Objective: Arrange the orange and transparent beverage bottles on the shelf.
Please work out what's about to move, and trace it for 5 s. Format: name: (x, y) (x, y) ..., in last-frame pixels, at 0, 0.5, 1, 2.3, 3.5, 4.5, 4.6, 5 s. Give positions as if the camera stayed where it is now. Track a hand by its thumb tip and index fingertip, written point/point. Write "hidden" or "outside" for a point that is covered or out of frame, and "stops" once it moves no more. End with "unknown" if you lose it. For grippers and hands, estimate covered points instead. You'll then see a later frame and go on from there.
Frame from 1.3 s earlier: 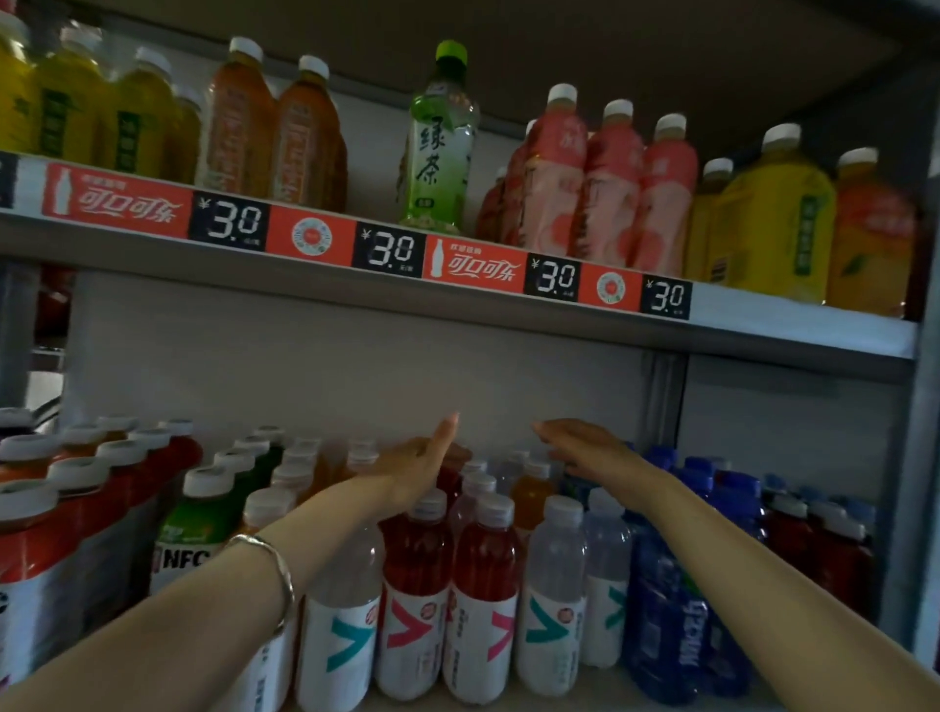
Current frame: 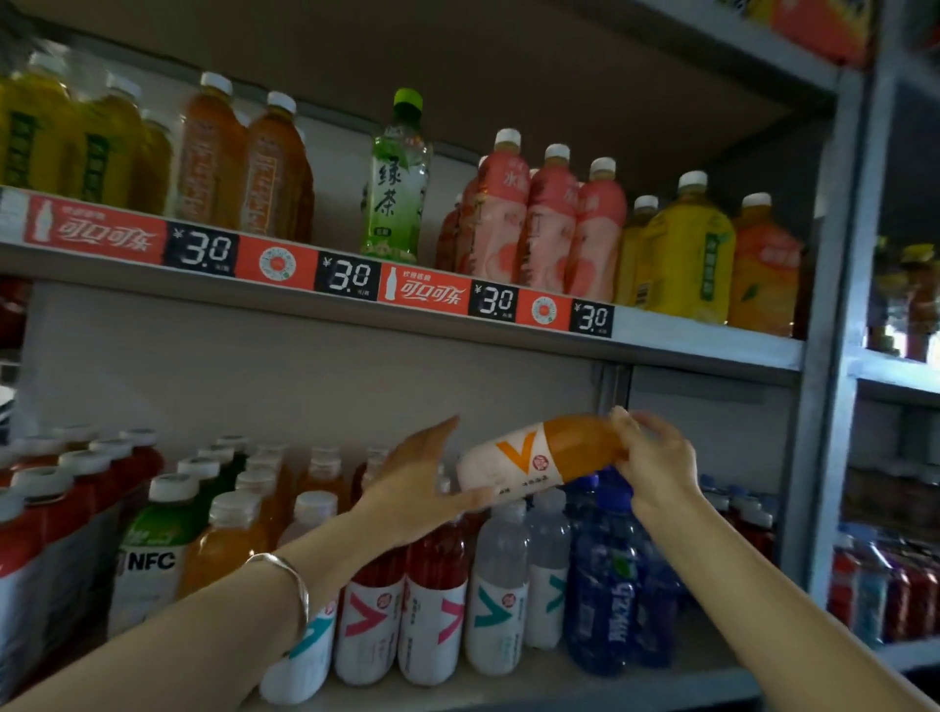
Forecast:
orange vitamin drink bottle: (540, 455) (376, 650) outside (178, 619) (370, 621) (324, 559) (318, 558) (307, 559)
clear bottle with teal V label: (304, 609) (304, 609) (304, 609) (305, 599) (550, 592) stops
left hand: (492, 494)/(462, 413) outside/(415, 664) unknown
right hand: (613, 405)/(631, 409) (423, 455)/(442, 426) unknown

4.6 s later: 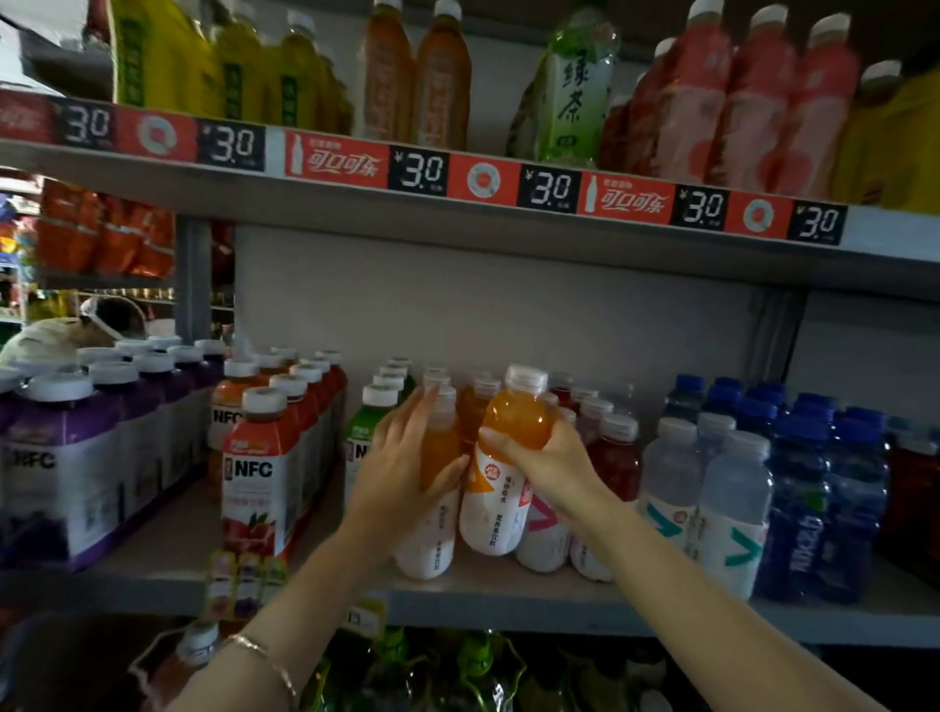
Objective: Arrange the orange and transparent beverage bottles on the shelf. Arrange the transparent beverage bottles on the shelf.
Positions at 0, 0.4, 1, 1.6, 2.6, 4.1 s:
orange vitamin drink bottle: (505, 462) (485, 464) (483, 471) (487, 464) stops
left hand: (474, 456)/(433, 380) (458, 464)/(421, 389) (461, 470)/(429, 387) (463, 467)/(430, 389) (464, 471)/(430, 385) (623, 347)/(644, 367)
right hand: (481, 433)/(497, 412) (450, 437)/(495, 406) (476, 464)/(490, 426) (490, 485)/(471, 488) (502, 495)/(487, 488) (672, 443)/(644, 416)

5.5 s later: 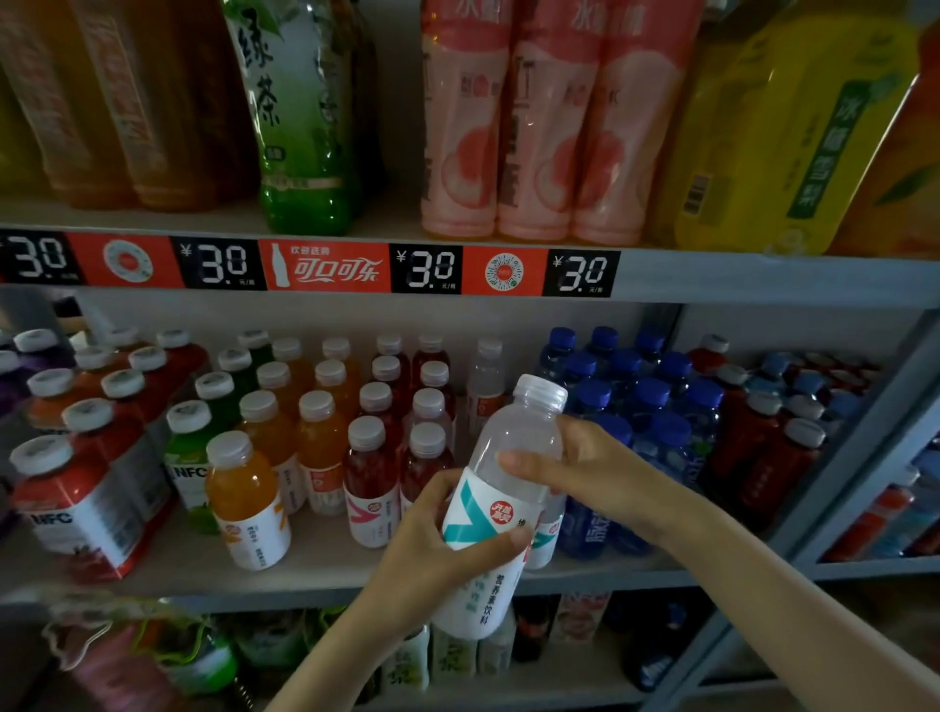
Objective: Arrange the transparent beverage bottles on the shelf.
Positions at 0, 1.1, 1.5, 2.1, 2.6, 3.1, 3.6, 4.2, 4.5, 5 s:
clear bottle with teal V label: (499, 506) (497, 361) (485, 401) (481, 404) (487, 402) (486, 388) stops
clear bottle with teal V label: (535, 434) (535, 434) (535, 434) (535, 434) (535, 434) (535, 435) (495, 424) (517, 457) (511, 474) (502, 515)
left hand: (535, 538)/(494, 474) (453, 407)/(449, 382) (448, 412)/(444, 383) (452, 412)/(445, 383) (451, 411)/(446, 382) (454, 409)/(448, 382) (464, 414)/(450, 385) (551, 500)/(518, 458) (533, 519)/(535, 485) (519, 558)/(523, 522)
right hand: (501, 454)/(491, 437) (513, 329)/(527, 310) (487, 379)/(502, 376) (479, 382)/(488, 378) (490, 381)/(496, 375) (531, 432)/(530, 406) (505, 367)/(505, 352) (562, 369)/(554, 343) (544, 471)/(516, 436) (526, 507)/(506, 467)

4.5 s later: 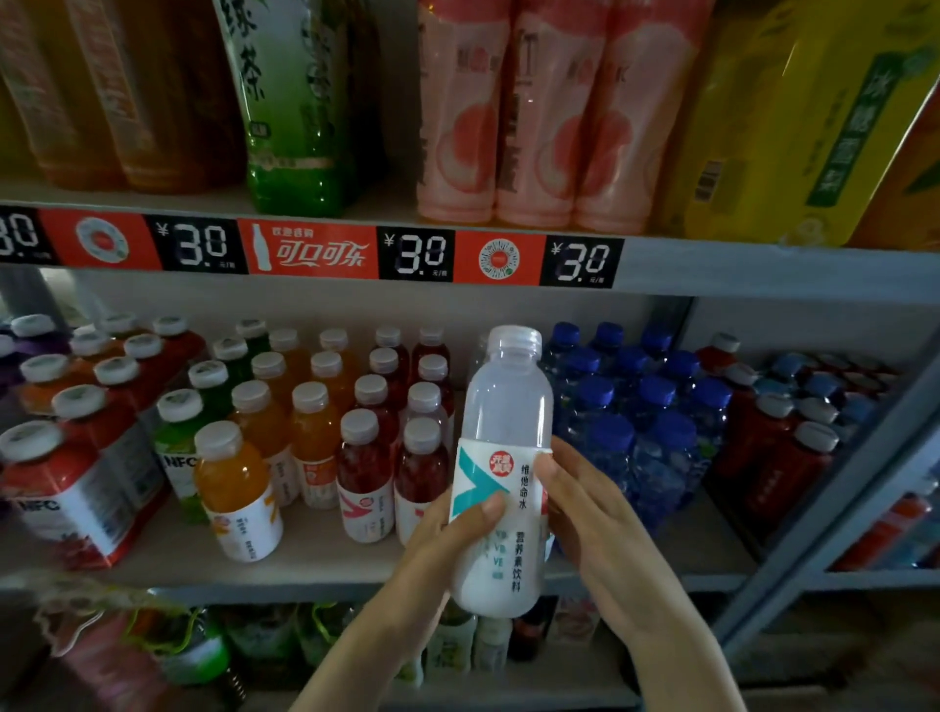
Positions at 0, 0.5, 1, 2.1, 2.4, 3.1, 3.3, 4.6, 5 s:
clear bottle with teal V label: (535, 506) (535, 506) (535, 506) (535, 506) (535, 506) (535, 502) (544, 476) (531, 509) (506, 472)
clear bottle with teal V label: (501, 473) (492, 514) (481, 461) (489, 441) (490, 440) (486, 415) stops
left hand: (522, 520)/(528, 484) (505, 562)/(515, 522) (478, 506)/(475, 445) (450, 450)/(451, 419) (450, 450)/(452, 419) (522, 490)/(508, 441) (549, 535)/(523, 463) (534, 522)/(534, 494) (430, 444)/(415, 405)
right hand: (536, 470)/(509, 433) (516, 507)/(497, 465) (514, 368)/(507, 361) (486, 413)/(489, 390) (488, 412)/(490, 393) (528, 473)/(532, 430) (555, 422)/(565, 384) (531, 470)/(530, 446) (490, 475)/(513, 430)

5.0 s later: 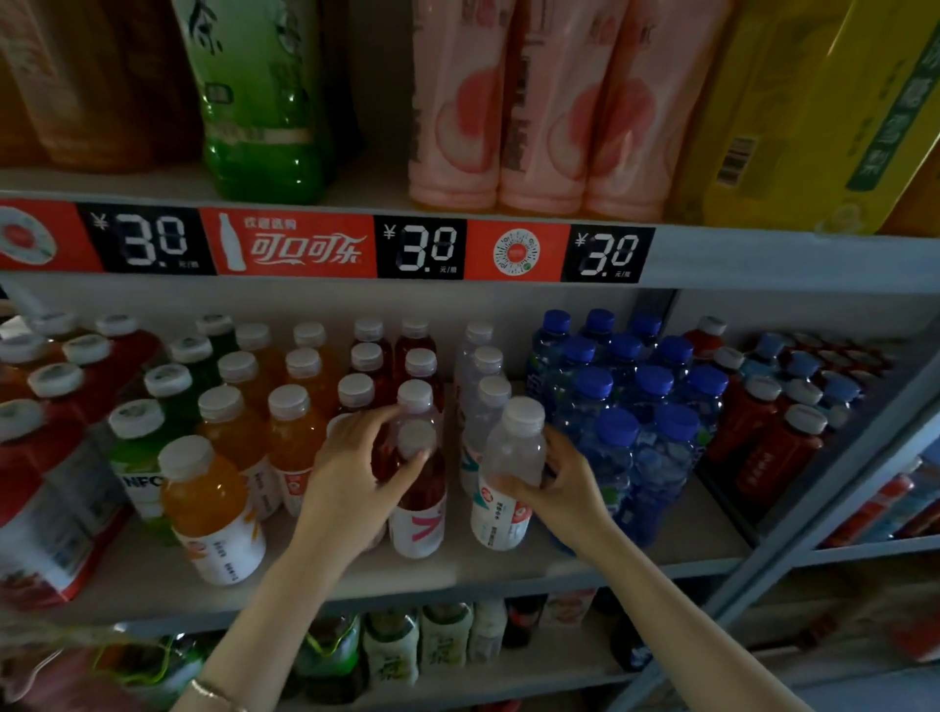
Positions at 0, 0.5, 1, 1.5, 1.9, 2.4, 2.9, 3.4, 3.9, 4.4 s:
clear bottle with teal V label: (508, 474) (498, 478) (488, 479) (481, 485) stops
clear bottle with teal V label: (416, 404) (416, 404) (416, 404) (412, 405) (420, 403) (472, 355) (450, 422) (507, 463) (542, 504) (541, 511)
left hand: (429, 453)/(410, 409) (420, 461)/(402, 431) (424, 459)/(403, 430) (420, 442)/(414, 417) (419, 443)/(411, 422) (418, 446)/(391, 417) (436, 490)/(415, 392) (514, 546)/(489, 470) (482, 441)/(476, 394) (498, 450)/(498, 400)
right hand: (492, 480)/(513, 429) (481, 485)/(509, 432) (467, 488)/(506, 435) (397, 388)/(409, 377) (399, 410)/(413, 405) (544, 317)/(538, 327) (522, 343)/(501, 352) (506, 471)/(527, 377) (522, 507)/(553, 426) (516, 512)/(550, 439)

